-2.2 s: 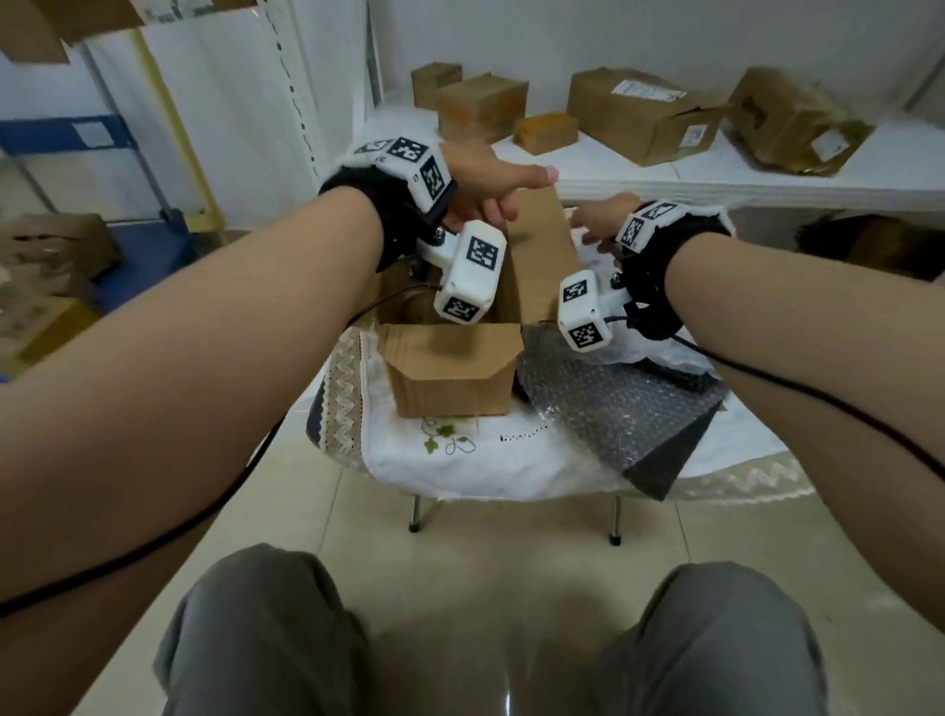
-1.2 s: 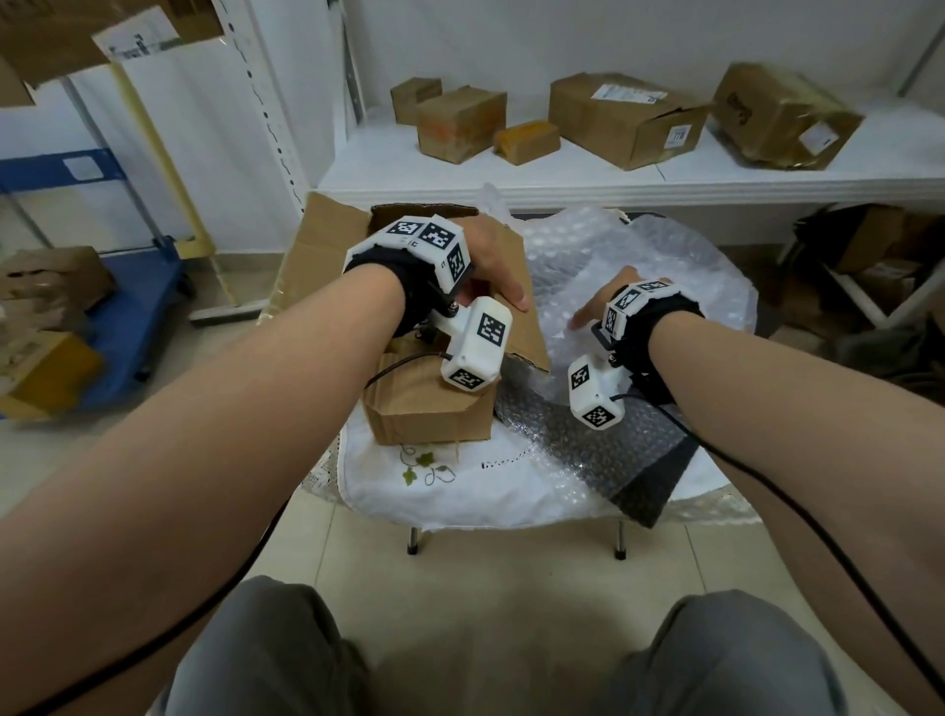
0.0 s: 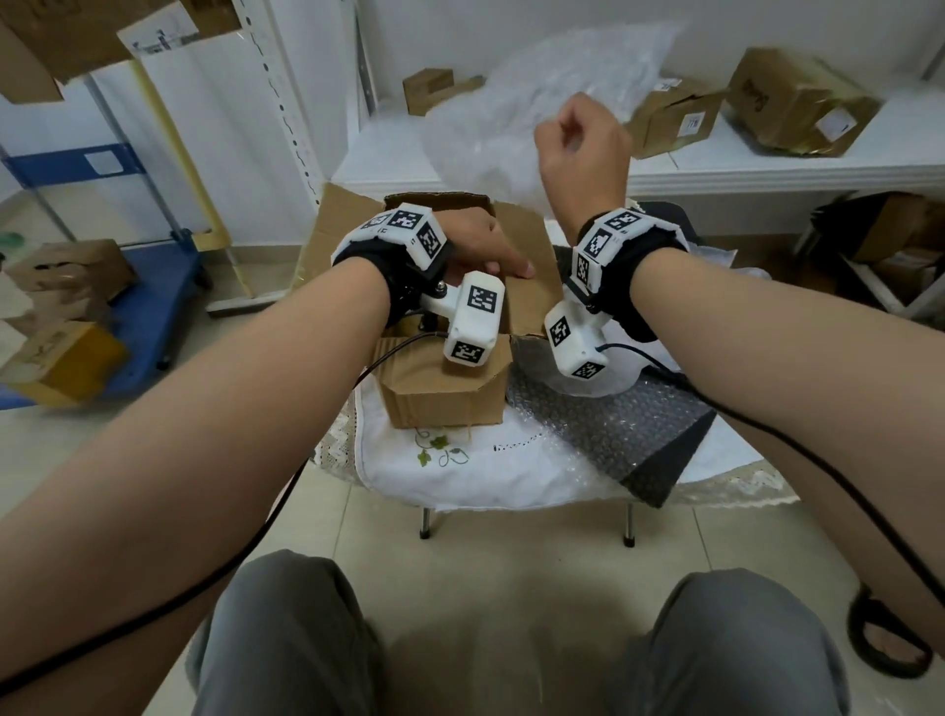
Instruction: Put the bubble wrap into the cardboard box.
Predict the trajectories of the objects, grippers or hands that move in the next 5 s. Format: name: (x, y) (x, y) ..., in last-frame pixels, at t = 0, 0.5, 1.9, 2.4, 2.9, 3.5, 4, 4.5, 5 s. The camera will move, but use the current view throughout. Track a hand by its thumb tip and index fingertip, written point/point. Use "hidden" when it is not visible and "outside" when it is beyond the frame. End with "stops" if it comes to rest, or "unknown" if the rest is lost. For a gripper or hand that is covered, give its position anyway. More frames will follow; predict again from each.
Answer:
clear bubble wrap sheet: (524, 111) (441, 92) (448, 130) (460, 155) (452, 183) (464, 183) (456, 178) (480, 158) (476, 175)
glass jar with yellow contents: hidden hidden hidden hidden hidden hidden hidden (442, 286) (393, 228)
left hand: (541, 274)/(504, 268) (440, 93)/(486, 168) (444, 115)/(433, 151) (435, 170)/(422, 188) (418, 214)/(392, 203) (431, 305)/(410, 300) (420, 298)/(408, 303) (384, 235)/(394, 240) (355, 167)/(370, 179)
right hand: (548, 125)/(552, 144) (515, 132)/(509, 115) (485, 140)/(488, 158) (476, 157)/(500, 179) (507, 201)/(500, 199) (527, 199)/(523, 207) (502, 208)/(509, 183) (537, 192)/(542, 194) (525, 201)/(544, 169)

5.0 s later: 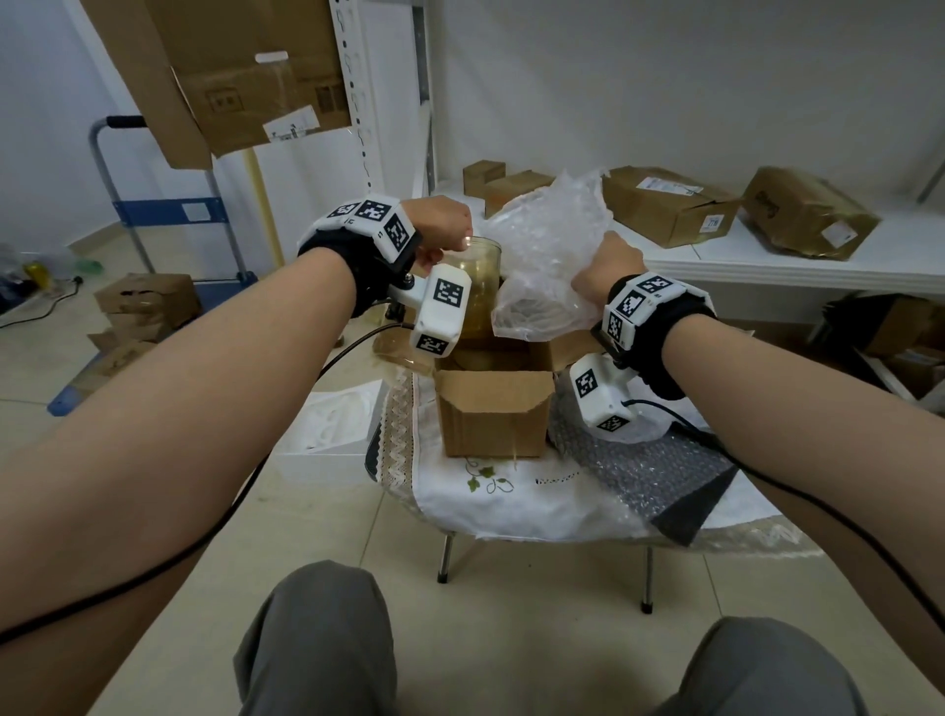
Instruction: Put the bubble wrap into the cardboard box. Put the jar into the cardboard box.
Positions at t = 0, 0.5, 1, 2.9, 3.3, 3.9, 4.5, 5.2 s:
clear bubble wrap sheet: (546, 254) (514, 299) (516, 331) (509, 328) (506, 336) (502, 347) (503, 315) (503, 279)
glass jar with yellow contents: (475, 288) (467, 250) (487, 267) (553, 265) (550, 261) (517, 270) (504, 316) (492, 331)
left hand: (455, 241)/(462, 250) (458, 201)/(462, 195) (476, 226)/(491, 226) (483, 385)/(485, 383) unknown
right hand: (581, 276)/(596, 253) (531, 301)/(551, 285) (539, 249)/(564, 212) (553, 225)/(566, 257) (550, 221)/(570, 250) (498, 239)/(548, 246) (462, 301)/(523, 290) (457, 323)/(498, 310)

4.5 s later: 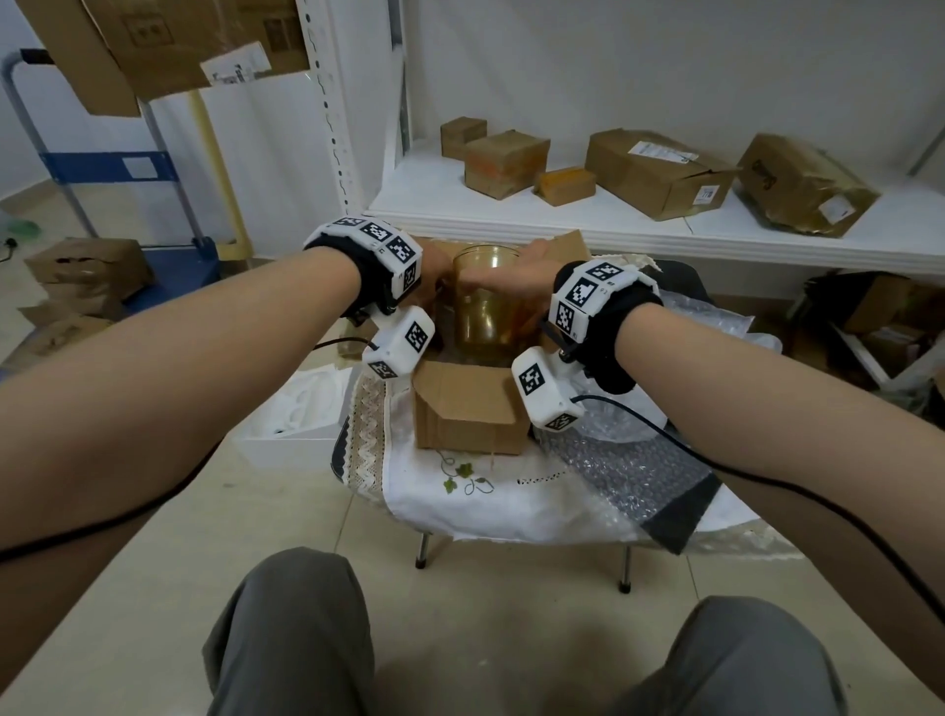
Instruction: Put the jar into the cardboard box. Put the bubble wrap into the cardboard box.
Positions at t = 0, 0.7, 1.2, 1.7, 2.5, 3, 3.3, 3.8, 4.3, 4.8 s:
clear bubble wrap sheet: (484, 300) (484, 256) (485, 261) (476, 279) (467, 295) (468, 299) (497, 311) stops
glass jar with yellow contents: (486, 300) (472, 319) (472, 328) (473, 346) stops
clear bubble wrap sheet: (620, 416) (620, 416) (620, 416) (620, 416) (620, 416) (620, 416) (620, 416) (620, 416) (620, 416) (636, 364)
left hand: (434, 316)/(434, 298) (430, 297)/(459, 245) (436, 304)/(458, 292) (440, 308)/(451, 291) (427, 307)/(462, 308) (437, 320)/(461, 309) (432, 311)/(411, 260) (413, 321)/(417, 274) (431, 333)/(424, 261) (500, 316)/(473, 321)
right hand: (439, 284)/(507, 268) (433, 310)/(480, 293) (458, 307)/(480, 297) (483, 311)/(487, 313) (505, 324)/(508, 326) (474, 290)/(482, 301) (517, 306)/(540, 286) (523, 324)/(523, 334) (567, 269)/(571, 304) (614, 355)/(636, 356)

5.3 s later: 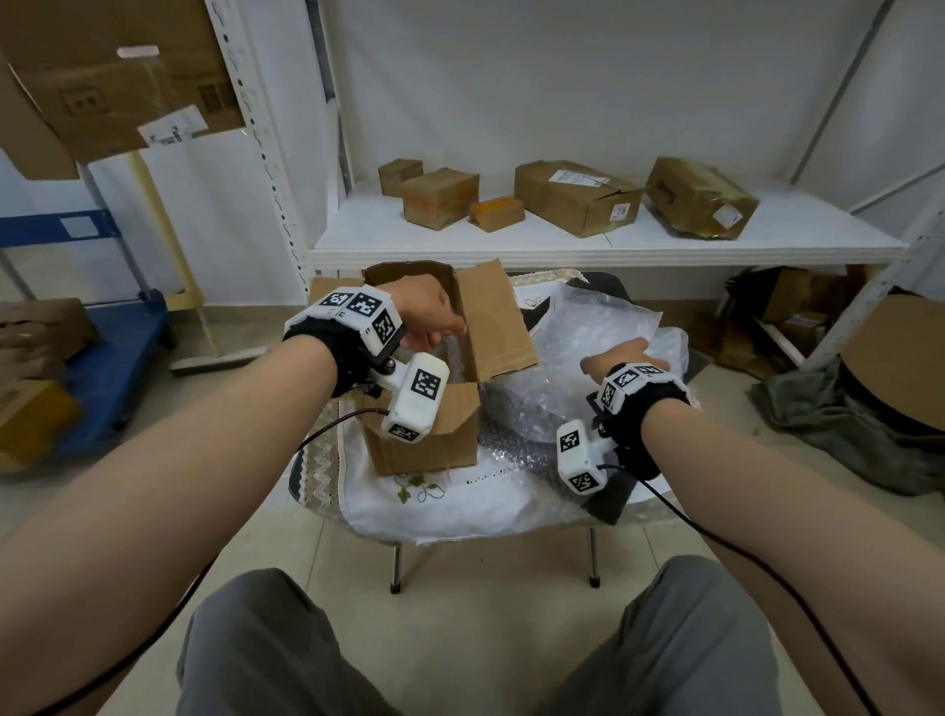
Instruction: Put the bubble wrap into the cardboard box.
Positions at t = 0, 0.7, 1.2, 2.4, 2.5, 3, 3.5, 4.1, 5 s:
clear bubble wrap sheet: (569, 354) (590, 279) (481, 126) (438, 271) (433, 281) (429, 251) (435, 286) (422, 317) (411, 324)
left hand: (463, 327)/(447, 333) (481, 287)/(466, 300) (475, 179)/(445, 189) (408, 285)/(412, 231) (405, 291)/(400, 236) (402, 223)/(389, 226) (414, 261)/(397, 229) (424, 297)/(407, 290) (410, 315)/(392, 294)
right hand: (599, 370)/(633, 350) (632, 276)/(610, 241) (569, 168)/(536, 144) (459, 302)/(483, 248) (460, 310)/(488, 260) (477, 234)/(478, 231) (472, 302)/(465, 263) (478, 290)/(473, 277) (425, 303)/(423, 299)

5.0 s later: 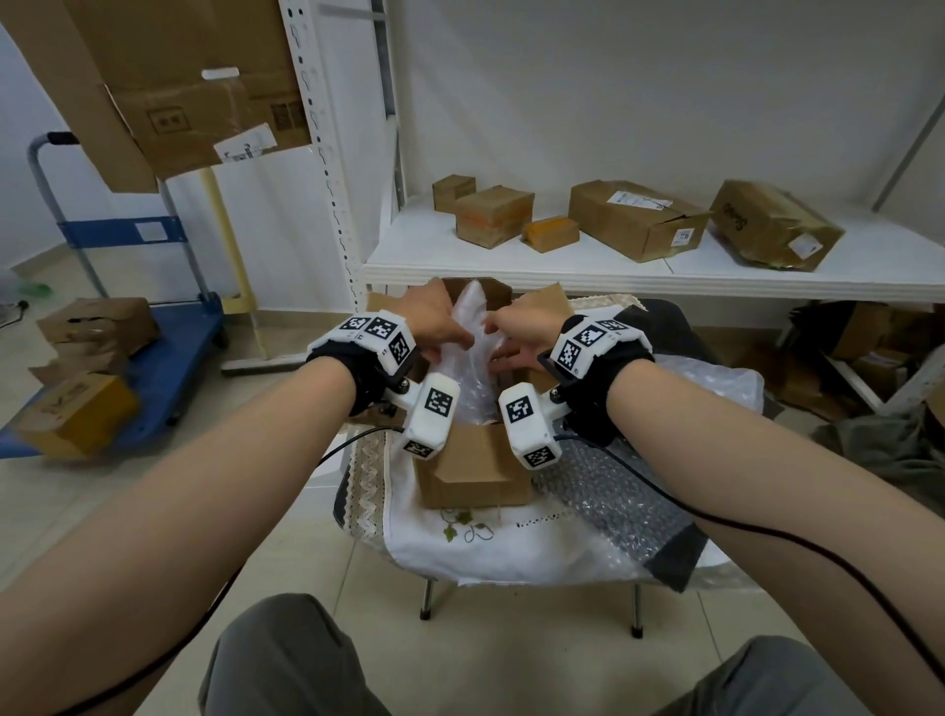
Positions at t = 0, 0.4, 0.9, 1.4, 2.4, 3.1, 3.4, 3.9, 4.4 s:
clear bubble wrap sheet: (470, 354) (463, 362) (466, 378) (449, 392) (450, 384) (442, 390) (439, 394) (435, 396) (446, 399)
left hand: (469, 344)/(451, 321) (493, 370)/(484, 306) (471, 362)/(458, 321) (435, 372)/(443, 349) (436, 378)/(424, 370) (433, 407)/(429, 396) (428, 392)/(432, 392) (424, 391)/(438, 392) (451, 382)/(452, 372)
right hand: (486, 333)/(482, 328) (496, 319)/(486, 310) (479, 337)/(477, 345) (449, 388)/(457, 382) (453, 427)/(451, 430) (444, 422)/(445, 437) (440, 409)/(435, 419) (417, 406)/(427, 433) (457, 374)/(458, 387)

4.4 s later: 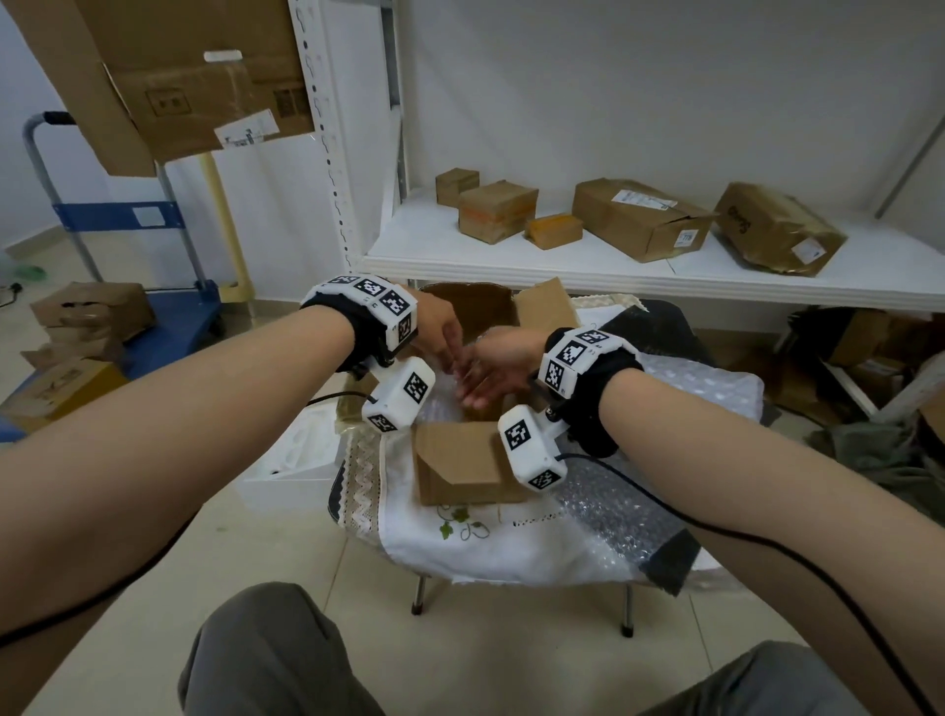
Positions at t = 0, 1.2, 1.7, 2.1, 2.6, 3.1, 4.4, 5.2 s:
clear bubble wrap sheet: (709, 388) (704, 407) (703, 410) (731, 383) (739, 318) (724, 270) (530, 310) (512, 303)
left hand: (451, 379)/(452, 369) (640, 370)/(622, 362) (641, 371)/(622, 366) (669, 389)/(662, 339) (682, 287)/(665, 283) (639, 212)/(627, 230) (460, 279)/(476, 277) (484, 280)/(466, 289)
right hand: (458, 371)/(458, 384) (707, 425)/(715, 412) (728, 456)/(732, 442) (729, 345)/(720, 336) (720, 259)/(725, 256) (713, 240)/(697, 247) (557, 246)/(612, 220) (521, 260)/(536, 269)

